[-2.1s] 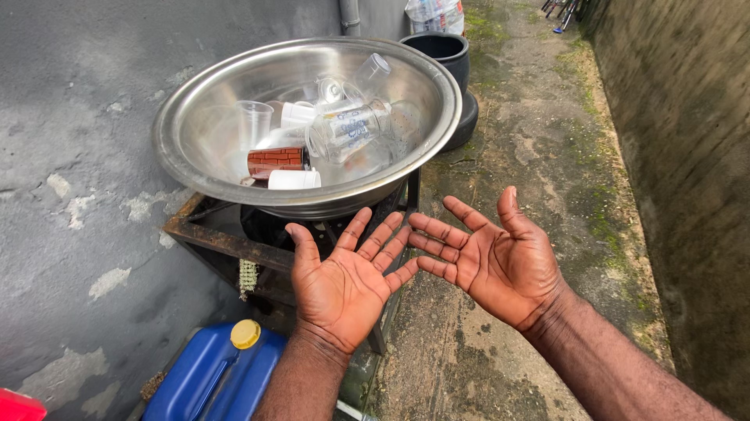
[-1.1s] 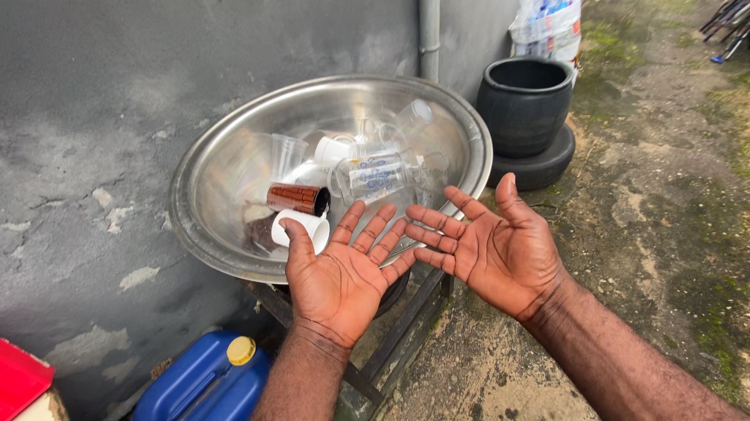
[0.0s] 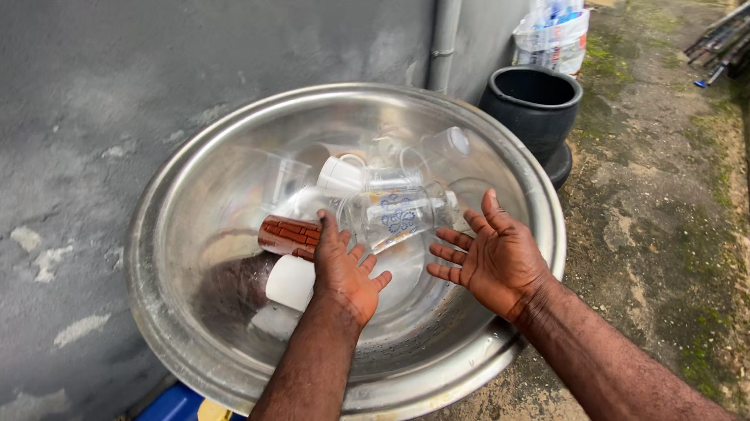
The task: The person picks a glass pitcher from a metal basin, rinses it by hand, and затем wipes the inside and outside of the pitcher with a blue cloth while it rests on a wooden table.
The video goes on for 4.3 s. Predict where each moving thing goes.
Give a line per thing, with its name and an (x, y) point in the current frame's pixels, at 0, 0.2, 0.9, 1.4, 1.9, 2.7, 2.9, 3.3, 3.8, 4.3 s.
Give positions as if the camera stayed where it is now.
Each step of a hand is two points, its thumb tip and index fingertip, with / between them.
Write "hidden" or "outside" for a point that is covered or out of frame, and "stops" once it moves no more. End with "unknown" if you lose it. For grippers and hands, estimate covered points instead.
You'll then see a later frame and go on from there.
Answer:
glass pitcher with floral print: (400, 214) (400, 214) (401, 227) (414, 256) (409, 286) (391, 293) (385, 296) (398, 279) (406, 276) (402, 286)
left hand: (321, 211)/(344, 236) (330, 206)/(344, 234) (362, 220)/(359, 237) (347, 254)/(369, 289) (359, 246)/(369, 283) (376, 253)/(375, 285) (372, 255)/(369, 293) (368, 249)/(376, 277) (377, 246)/(390, 274) (382, 244)/(375, 284)
right hand: (494, 189)/(468, 214) (465, 191)/(461, 213) (440, 214)/(449, 209) (430, 203)/(433, 209) (399, 217)/(393, 221) (397, 219)/(395, 231) (418, 228)/(422, 233) (382, 240)/(370, 251) (382, 235)/(385, 261) (388, 245)/(391, 264)

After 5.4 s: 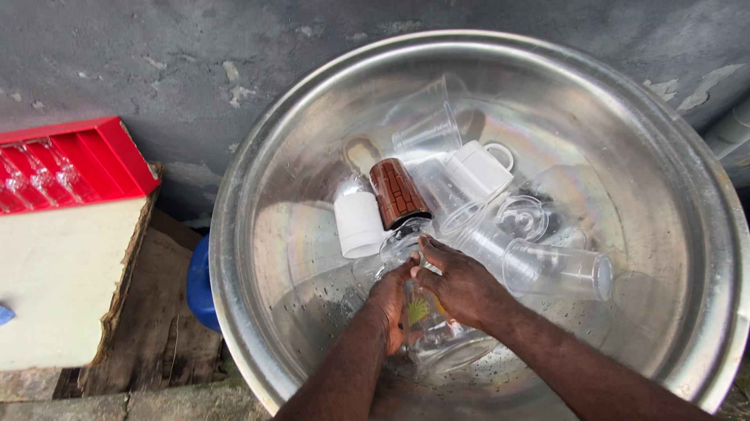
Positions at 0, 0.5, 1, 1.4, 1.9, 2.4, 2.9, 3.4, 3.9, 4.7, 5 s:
glass pitcher with floral print: (431, 306) (440, 299) (439, 296) (438, 299) (427, 307) (443, 303) (450, 292) (446, 293) (435, 303) stops
left hand: (412, 253)/(414, 275) (413, 269)/(402, 280) (416, 261)/(414, 282) (447, 273)/(413, 282) (425, 276)/(405, 284) (436, 276)/(418, 278) (363, 266)/(369, 276) (399, 237)/(446, 269) (420, 254)/(416, 273) (409, 252)/(416, 272) (413, 254)/(415, 268)
right hand: (418, 273)/(428, 241) (422, 260)/(457, 253) (441, 257)/(444, 262) (470, 262)/(468, 275) (424, 252)/(412, 250) (414, 255)/(455, 222) (441, 246)/(439, 261) (454, 230)/(427, 254) (471, 255)/(461, 269) (441, 261)/(450, 258) (481, 261)/(484, 264)

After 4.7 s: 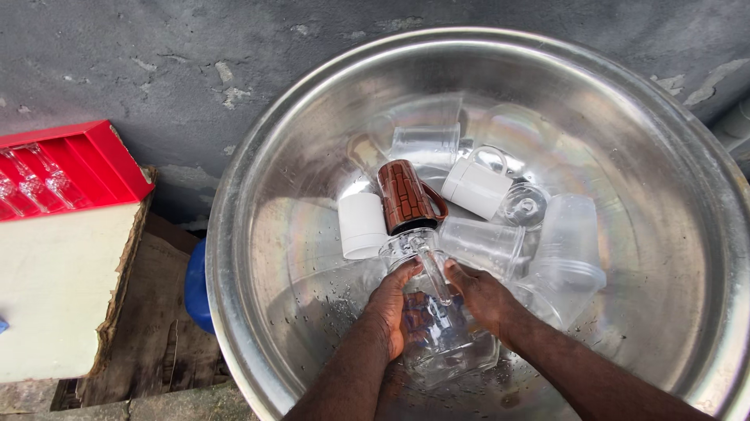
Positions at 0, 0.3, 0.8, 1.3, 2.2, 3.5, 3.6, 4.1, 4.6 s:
glass pitcher with floral print: (437, 310) (439, 306) (436, 308) (449, 310) (436, 260) (438, 277) (439, 277) (438, 292) (427, 295)
left hand: (417, 257)/(423, 276) (421, 259)/(421, 272) (416, 263)/(424, 281) (428, 256)/(442, 275) (385, 244)/(406, 284) (387, 234)/(432, 258) (387, 237)/(432, 256) (389, 243)/(427, 265) (377, 250)/(414, 275)
right hand: (449, 266)/(457, 261) (490, 265)/(492, 268) (435, 257)/(429, 246) (440, 254)/(441, 250) (438, 267)/(461, 208) (456, 257)/(448, 229) (469, 253)/(455, 235) (485, 253)/(479, 256) (487, 312)/(490, 297)

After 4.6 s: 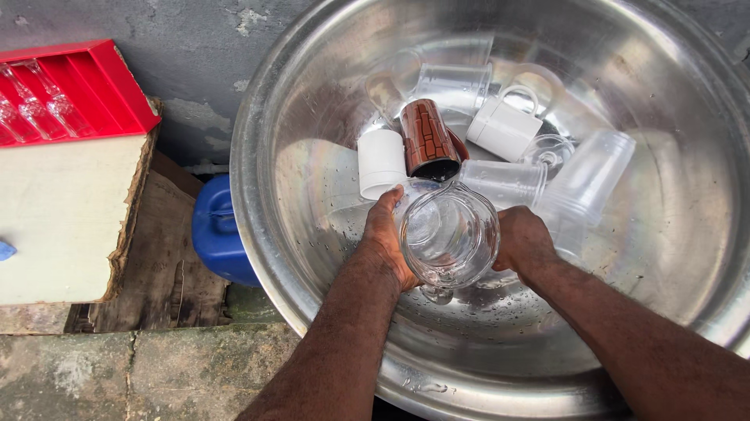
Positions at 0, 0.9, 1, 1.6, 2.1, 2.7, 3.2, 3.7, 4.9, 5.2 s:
glass pitcher with floral print: (443, 234) (438, 232) (436, 232) (435, 218) (436, 219) (421, 224) (431, 214) (427, 219) (442, 220) (425, 209)
left hand: (397, 186)/(429, 217) (389, 192)/(417, 220) (388, 192)/(412, 218) (379, 201)/(423, 210) (380, 200)/(419, 213) (370, 191)/(390, 215) (375, 202)/(414, 204) (382, 196)/(408, 221) (408, 178)/(438, 209) (388, 166)/(392, 190)
right hand: (494, 258)/(498, 245) (497, 226)/(500, 238) (513, 225)/(516, 239) (465, 193)/(465, 177) (471, 205)/(461, 196) (507, 224)/(504, 237) (454, 211)/(454, 202) (435, 247)/(414, 226) (426, 259)/(407, 253) (494, 204)/(480, 209)

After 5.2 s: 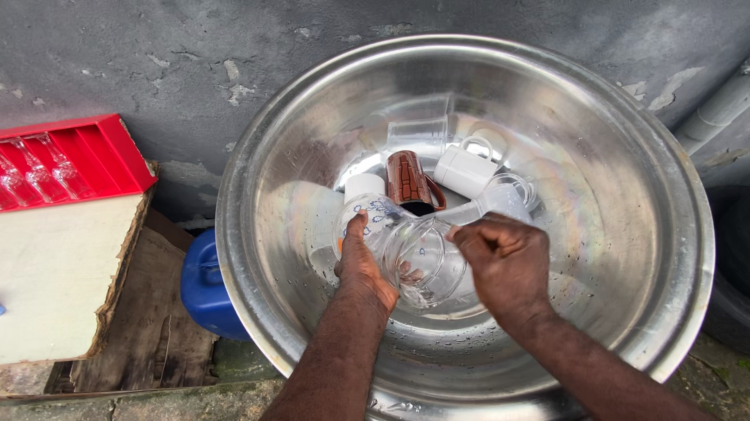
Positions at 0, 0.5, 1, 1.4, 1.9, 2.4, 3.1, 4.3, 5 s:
glass pitcher with floral print: (401, 246) (420, 237) (426, 226) (418, 203) (400, 192) (406, 176) (388, 183) (400, 231) (409, 234)
left hand: (364, 208)/(372, 231) (369, 206)/(351, 244) (354, 222)/(350, 249) (345, 233)/(358, 234) (332, 184)/(356, 186) (350, 161)/(358, 157) (340, 163)/(339, 156) (322, 199)/(371, 198) (330, 207)/(375, 208)
right hand: (455, 235)/(444, 240) (449, 222)/(436, 199) (481, 209)/(473, 187) (485, 214)/(477, 205) (482, 207)/(458, 212) (477, 220)/(448, 206) (452, 231)/(447, 241) (446, 203)/(423, 227) (449, 207)/(425, 244)

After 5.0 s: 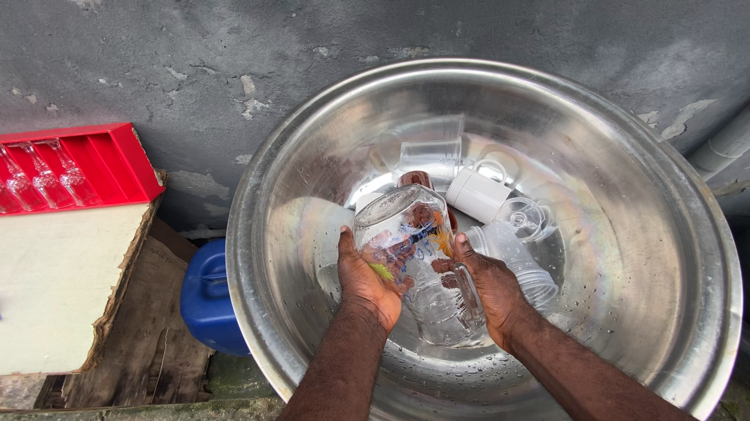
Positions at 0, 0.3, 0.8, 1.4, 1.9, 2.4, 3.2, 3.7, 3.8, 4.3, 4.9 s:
glass pitcher with floral print: (420, 260) (413, 255) (410, 234) (414, 236) (413, 242) (412, 243) (414, 244) (416, 245) (417, 245) (419, 242) (415, 238)
left hand: (340, 229)/(385, 230) (332, 230)/(387, 229) (324, 219)/(370, 210) (342, 218)/(384, 205) (339, 223)/(386, 210) (338, 223)/(385, 209) (341, 229)/(388, 215) (343, 232)/(386, 217) (344, 233)/(386, 216) (345, 228)/(388, 211) (340, 212)/(387, 202)
right hand: (464, 235)/(435, 270) (466, 239)/(451, 255) (469, 238)/(460, 255) (518, 204)/(495, 219) (536, 204)/(478, 231) (534, 205)/(476, 231) (528, 200)/(478, 229) (524, 196)/(489, 218) (527, 197)/(484, 219) (528, 197)/(491, 220) (534, 206)/(492, 226)

